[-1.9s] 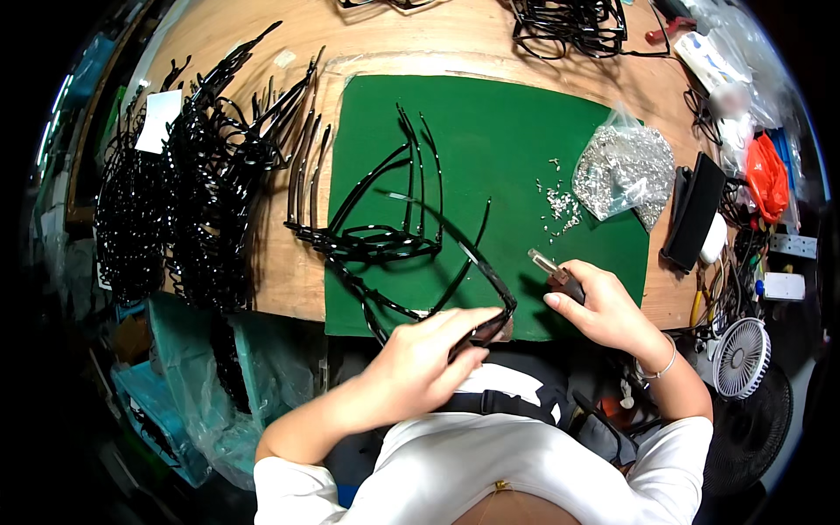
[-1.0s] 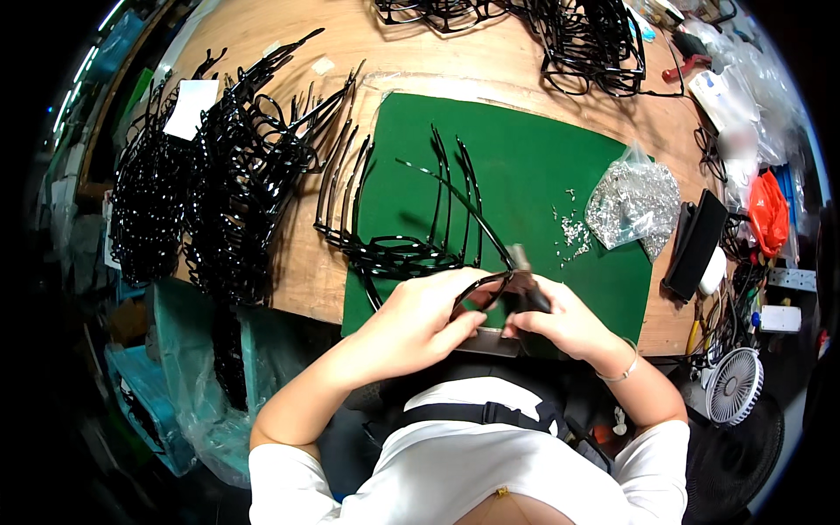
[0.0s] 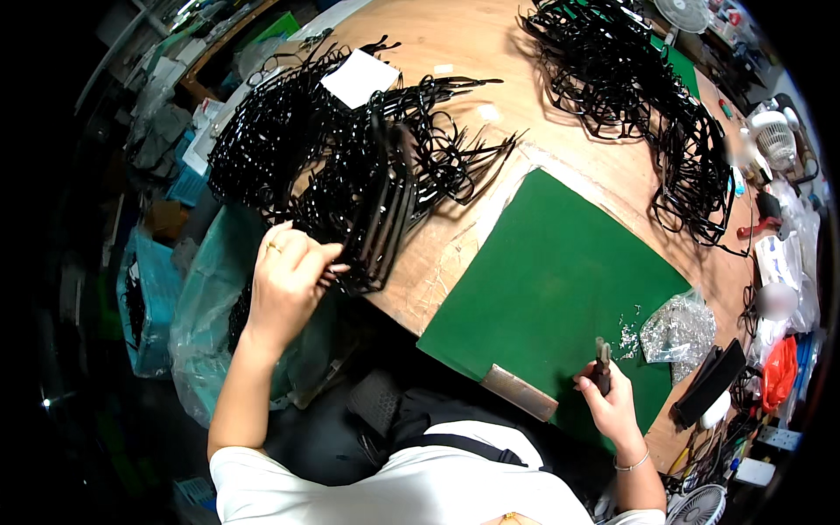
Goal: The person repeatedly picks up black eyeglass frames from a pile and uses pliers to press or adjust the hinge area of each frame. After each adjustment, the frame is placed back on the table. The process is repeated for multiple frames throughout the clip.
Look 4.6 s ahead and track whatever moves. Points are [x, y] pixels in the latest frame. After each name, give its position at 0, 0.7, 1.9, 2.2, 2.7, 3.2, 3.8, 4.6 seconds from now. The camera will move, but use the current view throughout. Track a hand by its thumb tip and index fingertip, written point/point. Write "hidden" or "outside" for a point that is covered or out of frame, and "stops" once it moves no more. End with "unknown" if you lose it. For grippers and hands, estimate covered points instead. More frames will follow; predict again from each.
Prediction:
metal pliers with dark handles: [602, 367] [596, 369] [617, 380] [607, 360] [619, 393] [626, 380] [578, 431] [609, 373]
stack of black eyeglass frames: [357, 230] [489, 195] hidden hidden hidden hidden hidden hidden
black eyeglass frame: hidden hidden [599, 333] [598, 331] [615, 328] [632, 335] [632, 347] [586, 358]
left hand: [338, 265]/[334, 251] [509, 267]/[526, 212] [548, 412]/[549, 340] [559, 403]/[540, 309] [579, 405]/[588, 325] [586, 417]/[599, 327] [569, 426]/[586, 328] [542, 416]/[549, 347]
right hand: [580, 381]/[584, 376] [583, 383]/[589, 373] [614, 398]/[626, 377] [605, 376]/[615, 362] [590, 399]/[596, 393] [599, 401]/[592, 404] [576, 447]/[576, 449] [606, 388]/[615, 382]

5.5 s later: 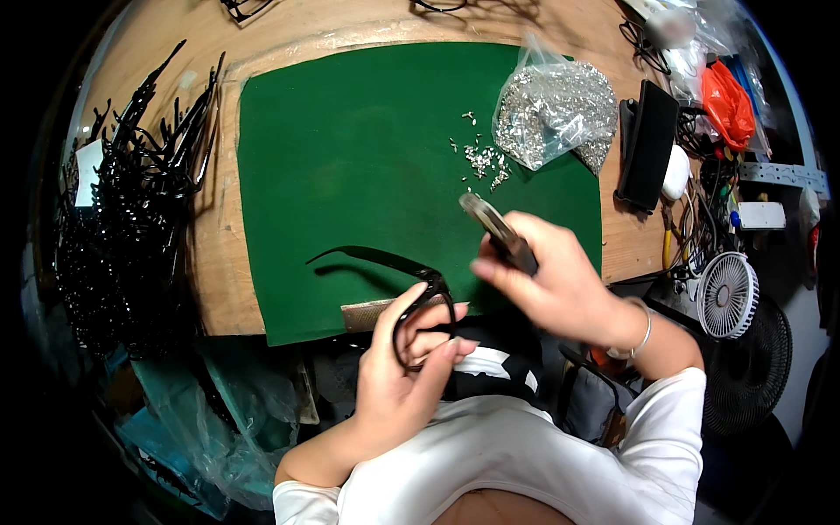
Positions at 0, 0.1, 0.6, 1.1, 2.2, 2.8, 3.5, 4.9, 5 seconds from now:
metal pliers with dark handles: [505, 239] [503, 259] [489, 231] [487, 320] [505, 241] [597, 6] outside [525, 218] [518, 211]
black eyeglass frame: [428, 308] [440, 304] [440, 357] [418, 366] [316, 261] [312, 276] stops
tangled bunch of black eyeglass frames: [446, 4] [446, 4] [446, 4] [446, 4] [446, 4] outside outside [302, 20] [312, 42]
left hand: [446, 346]/[419, 281] [467, 337]/[434, 275] [457, 366]/[450, 286] [431, 384]/[435, 323] [336, 287]/[323, 244] unknown
right hand: [481, 270]/[491, 254] [459, 281]/[469, 273] [460, 286]/[457, 285] [480, 359]/[492, 335] [496, 271]/[502, 257] outside outside [503, 244]/[501, 236] [498, 239]/[496, 232]

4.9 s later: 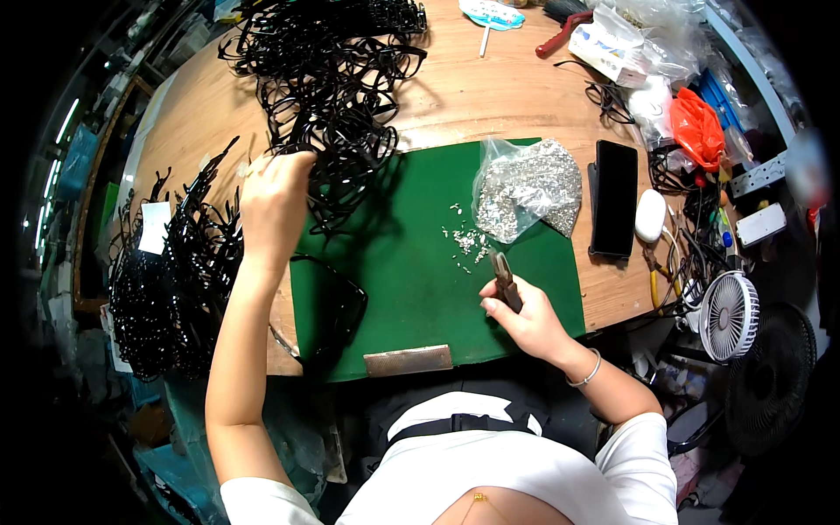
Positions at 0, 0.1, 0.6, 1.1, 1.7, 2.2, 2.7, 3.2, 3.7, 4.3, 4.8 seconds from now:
metal pliers with dark handles: [505, 281] [500, 276] [484, 297] [466, 272] [495, 264] [511, 264] [520, 294] [485, 312] [476, 379] [497, 339] [496, 274]
tangled bunch of black eyeglass frames: [335, 142] [344, 162] stops
black eyeglass frame: hidden hidden [305, 210] [346, 213] [424, 312] [427, 284] [437, 271] [411, 277] [424, 290] [433, 279] [428, 347]
left hand: [305, 171]/[307, 159] [302, 192]/[305, 179] [311, 228]/[305, 214] [291, 228]/[313, 237] [449, 404]/[411, 336] [468, 386]/[392, 291] [489, 348]/[423, 286] [454, 374]/[395, 289] [444, 387]/[399, 296] [456, 369]/[413, 288] [443, 415]/[423, 343]
right hand: [487, 302]/[488, 297] [484, 298]/[485, 294] [474, 319]/[477, 303] [493, 285]/[482, 254] [502, 281]/[503, 271] [499, 287]/[509, 278] [487, 325]/[492, 329] [465, 363]/[466, 359] [473, 400]/[492, 392] [489, 364]/[500, 346] [504, 289]/[507, 278]

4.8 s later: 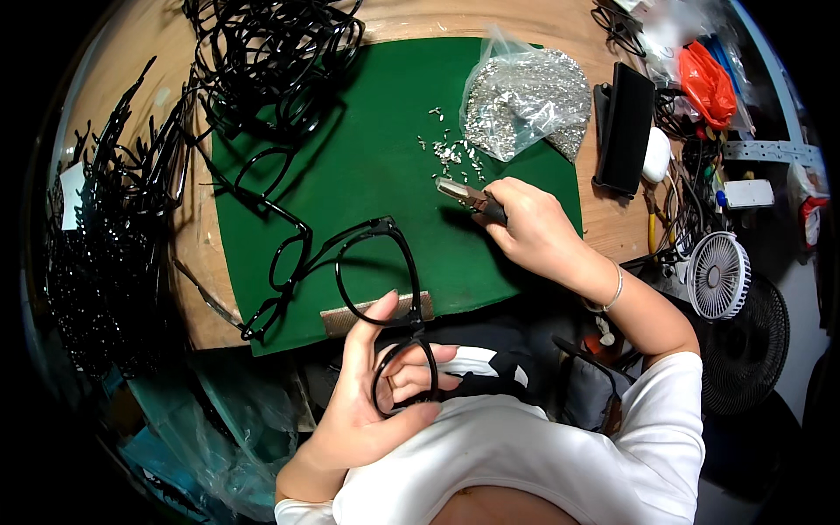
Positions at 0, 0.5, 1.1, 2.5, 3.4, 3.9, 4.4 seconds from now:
metal pliers with dark handles: [478, 201] [470, 258] [467, 244] [477, 264] [481, 250] [479, 200] [502, 231]
black eyeglass frame: [413, 325] [419, 316] [424, 365] [367, 290] [276, 308] stops
black eyeglass frame: [289, 147] [289, 147] [289, 147] [289, 147] [347, 134] [388, 243] [397, 205]
left hand: [436, 402]/[396, 305] [441, 341]/[410, 289] [437, 374]/[422, 299] [388, 322]/[374, 277] [285, 144]/[299, 143] [431, 356]/[354, 258] [459, 324]/[354, 210]
right hand: [488, 220]/[491, 205] [434, 291]/[443, 284] [440, 303]/[441, 299] [465, 296]/[476, 277] [495, 263]/[485, 227] [491, 227]/[488, 207] [489, 260]/[495, 241]

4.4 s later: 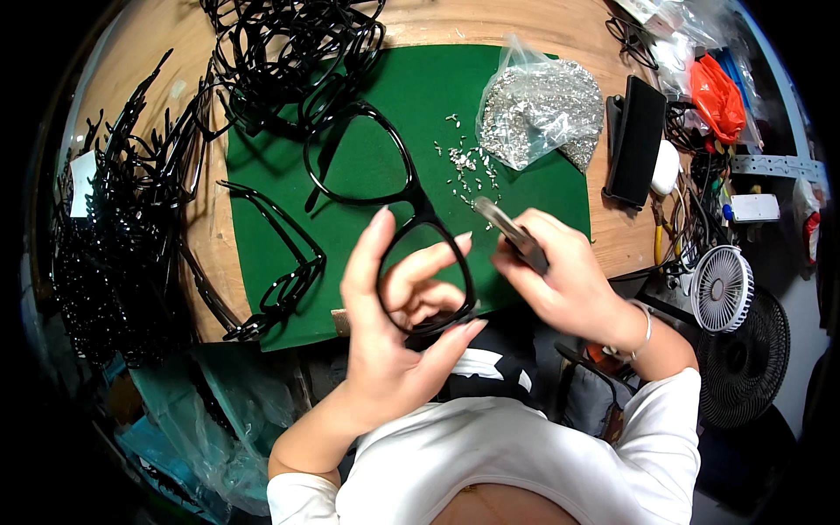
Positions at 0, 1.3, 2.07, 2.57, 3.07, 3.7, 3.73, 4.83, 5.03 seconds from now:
metal pliers with dark handles: [517, 238] [487, 340] [512, 236] [486, 214] [505, 234] [499, 235] [499, 235] [516, 293] [491, 270]
black eyeglass frame: [419, 207] [417, 221] [424, 296] [440, 325] [437, 321] [453, 355] [452, 357] [442, 373] [426, 362]
left hand: [473, 327]/[379, 210] [450, 352]/[370, 222] [445, 372]/[401, 292] [454, 343]/[451, 335] [460, 348]/[441, 287] [470, 371]/[461, 293] [468, 373]/[460, 295] [455, 382]/[461, 313] [444, 384]/[438, 320]
right hand: [503, 265]/[509, 247] [489, 385]/[505, 354] [509, 257]/[516, 240] [506, 236]/[507, 218] [492, 260]/[500, 246] [473, 283]/[475, 292] [475, 287]/[475, 295] [512, 328]/[512, 306] [489, 293]/[495, 269]

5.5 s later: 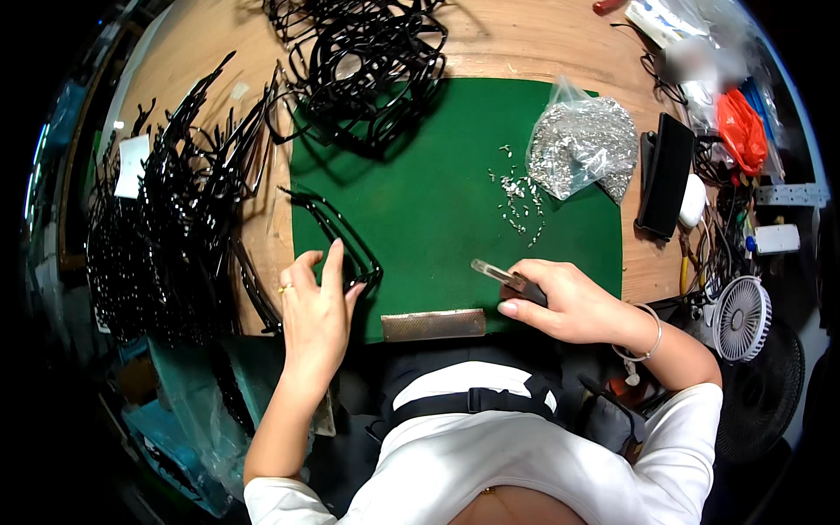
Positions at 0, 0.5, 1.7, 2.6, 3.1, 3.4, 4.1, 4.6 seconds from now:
metal pliers with dark handles: [514, 282] [530, 298] [538, 245] [573, 273] [571, 277] [557, 347] [555, 307] [534, 252]
black eyeglass frame: hidden hidden [463, 230] [499, 221] [500, 223] [500, 239] [492, 234] [476, 302]
left hand: [354, 285]/[336, 242] [368, 57]/[360, 52] [499, 344]/[416, 225] [538, 332]/[477, 231] [535, 338]/[463, 226] [512, 353]/[460, 235] [510, 334]/[463, 233] [488, 380]/[443, 285]
right hand: [508, 305]/[512, 287] [523, 317]/[528, 298] [541, 266]/[548, 252] [539, 310]/[539, 312] [544, 311]/[535, 315] [551, 369]/[548, 358] [546, 338]/[548, 329] [542, 270]/[548, 255]

